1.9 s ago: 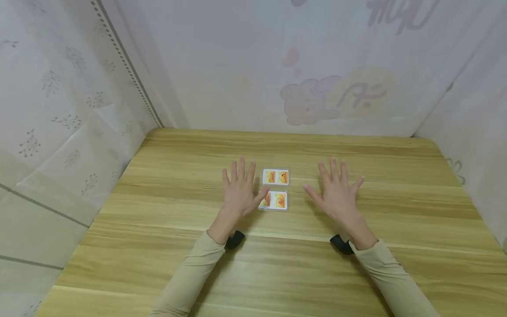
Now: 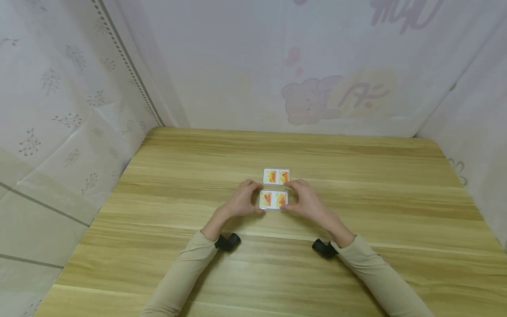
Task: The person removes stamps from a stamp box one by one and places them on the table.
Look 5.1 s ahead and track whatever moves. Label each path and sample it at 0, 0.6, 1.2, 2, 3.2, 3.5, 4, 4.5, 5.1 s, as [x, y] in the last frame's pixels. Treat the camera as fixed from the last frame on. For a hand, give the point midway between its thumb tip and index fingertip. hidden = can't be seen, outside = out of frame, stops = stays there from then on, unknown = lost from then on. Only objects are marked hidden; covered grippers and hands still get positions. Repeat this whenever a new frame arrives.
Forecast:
clear plastic box lid: [274, 200] [274, 200] [274, 199] [274, 199] [275, 197] [277, 196] [284, 194] [292, 193] [301, 192]
right hand: [276, 197] [275, 200] [273, 202] [273, 202] [280, 198] [282, 198] [288, 196] [296, 195] [303, 194]

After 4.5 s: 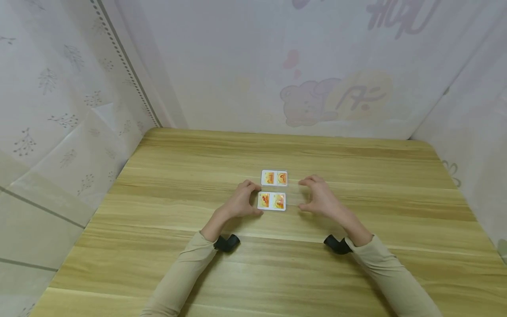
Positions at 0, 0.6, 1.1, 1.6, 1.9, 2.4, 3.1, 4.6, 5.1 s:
clear plastic box lid: [290, 195] [299, 193] [306, 192] [313, 193] [318, 193] [324, 195] [332, 196] [351, 201] [352, 202]
right hand: [294, 196] [301, 195] [308, 195] [315, 196] [319, 195] [324, 197] [333, 198] [352, 204] [354, 205]

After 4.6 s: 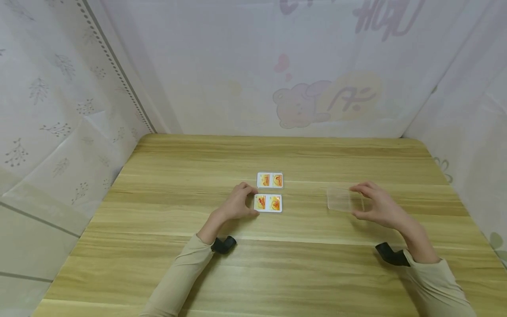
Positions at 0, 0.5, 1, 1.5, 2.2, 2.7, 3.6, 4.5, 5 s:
right hand: [347, 203] [348, 204] [348, 207] [346, 209] [346, 211] [346, 211] [342, 206] [327, 201] [320, 200]

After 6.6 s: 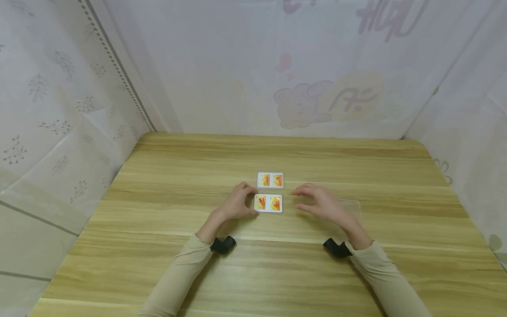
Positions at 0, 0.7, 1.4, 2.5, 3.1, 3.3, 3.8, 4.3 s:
right hand: [289, 202] [277, 202] [272, 200] stops

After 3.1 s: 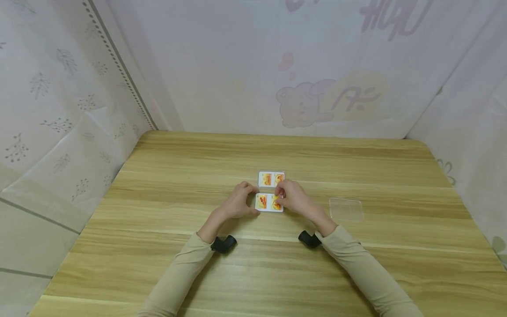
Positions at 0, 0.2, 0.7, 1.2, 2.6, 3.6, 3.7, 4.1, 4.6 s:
yellow and red stamp: [277, 203] [277, 203] [277, 203] [277, 203] [280, 201] [289, 201] [290, 201] [295, 200] [301, 200]
right hand: [270, 200] [270, 200] [271, 200] [271, 200] [276, 195] [285, 196] [286, 195] [291, 195] [297, 194]

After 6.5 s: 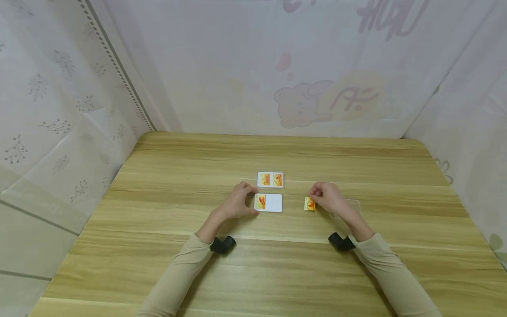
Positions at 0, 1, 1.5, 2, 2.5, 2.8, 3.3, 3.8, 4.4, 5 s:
right hand: [305, 198] [306, 200] [305, 199] [299, 197] [292, 195] [288, 195] [283, 194] [276, 194] [268, 194] [261, 196]

